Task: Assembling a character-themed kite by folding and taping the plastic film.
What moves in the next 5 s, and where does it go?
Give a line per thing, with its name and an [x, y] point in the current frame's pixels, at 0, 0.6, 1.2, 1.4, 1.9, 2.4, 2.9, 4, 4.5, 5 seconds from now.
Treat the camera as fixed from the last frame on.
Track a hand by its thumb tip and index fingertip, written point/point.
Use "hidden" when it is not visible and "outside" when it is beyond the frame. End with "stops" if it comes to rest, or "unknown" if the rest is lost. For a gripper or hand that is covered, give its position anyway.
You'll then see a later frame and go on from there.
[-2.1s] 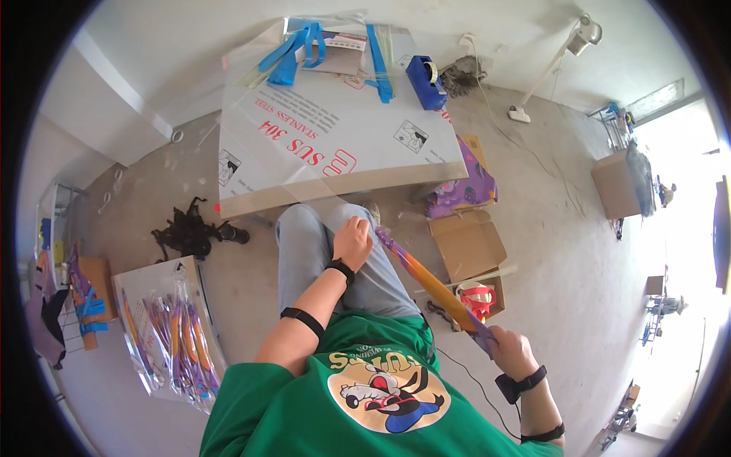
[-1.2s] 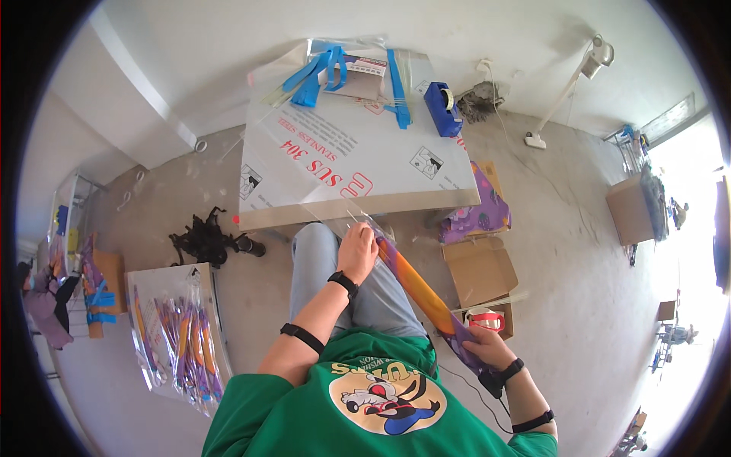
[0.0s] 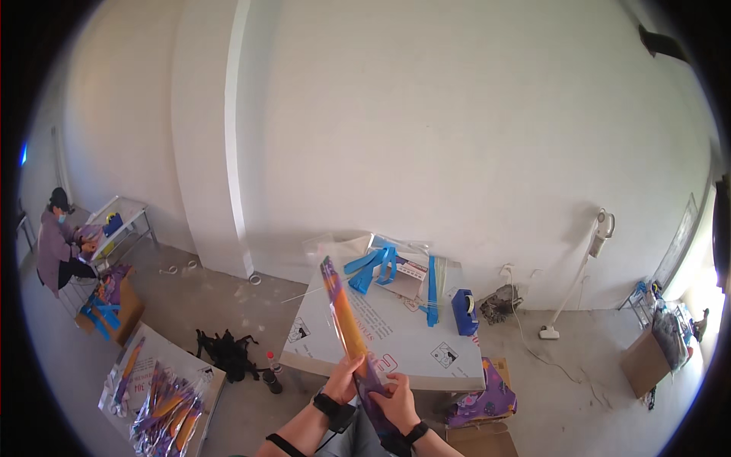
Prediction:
folded purple and orange kite: [354, 340] [366, 322] [366, 310] [374, 314] [367, 351] [367, 342] [364, 343] [367, 345] [365, 341] [362, 336]
long clear plastic sleeve: [339, 303] [361, 297] [362, 297] [374, 311] [367, 351] [367, 342] [364, 343] [367, 345] [365, 341] [362, 336]
left hand: [364, 359]/[360, 351] [389, 360]/[389, 358] [393, 366]/[392, 364] [398, 381]/[397, 379] [388, 401]/[385, 398] [394, 396]/[393, 396] [388, 392]/[389, 391] [382, 403]/[387, 395] [382, 400]/[383, 391] [372, 387]/[376, 377]
right hand: [369, 396]/[389, 378] [378, 393]/[396, 371] [389, 401]/[404, 378] [389, 399]/[405, 381] [383, 419]/[395, 403] [385, 412]/[399, 393] [390, 410]/[408, 390] [386, 420]/[387, 414] [386, 418]/[388, 413] [418, 405]/[421, 402]

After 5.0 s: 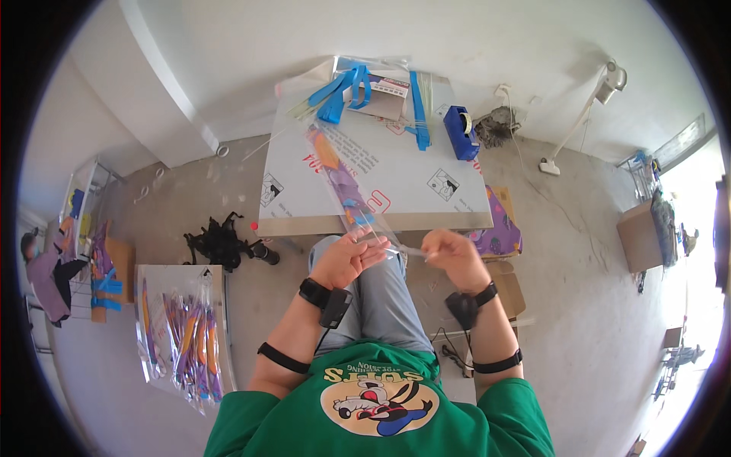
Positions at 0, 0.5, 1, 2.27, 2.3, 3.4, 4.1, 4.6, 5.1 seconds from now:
folded purple and orange kite: [340, 179] [336, 180] [331, 177] [317, 180] [317, 180] [320, 185] [324, 188] [325, 189] [271, 170]
long clear plastic sleeve: [340, 179] [336, 180] [331, 177] [318, 184] [318, 184] [321, 188] [324, 188] [325, 189] [271, 170]
thin adhesive backing strip: [409, 250] [444, 252] hidden hidden hidden hidden hidden hidden hidden
left hand: [365, 244]/[368, 228] [360, 252]/[366, 234] [342, 253]/[350, 237] [324, 266]/[323, 267] [324, 266]/[323, 268] [326, 267]/[326, 263] [340, 259]/[344, 251] [330, 223]/[347, 226] [284, 237]/[279, 228]
right hand: [423, 264]/[426, 261] [458, 256]/[462, 234] [378, 254]/[371, 247] [362, 253]/[360, 255] [362, 253]/[360, 255] [368, 255]/[373, 246] [359, 251]/[363, 241] [363, 261]/[362, 241] [428, 278]/[425, 269]

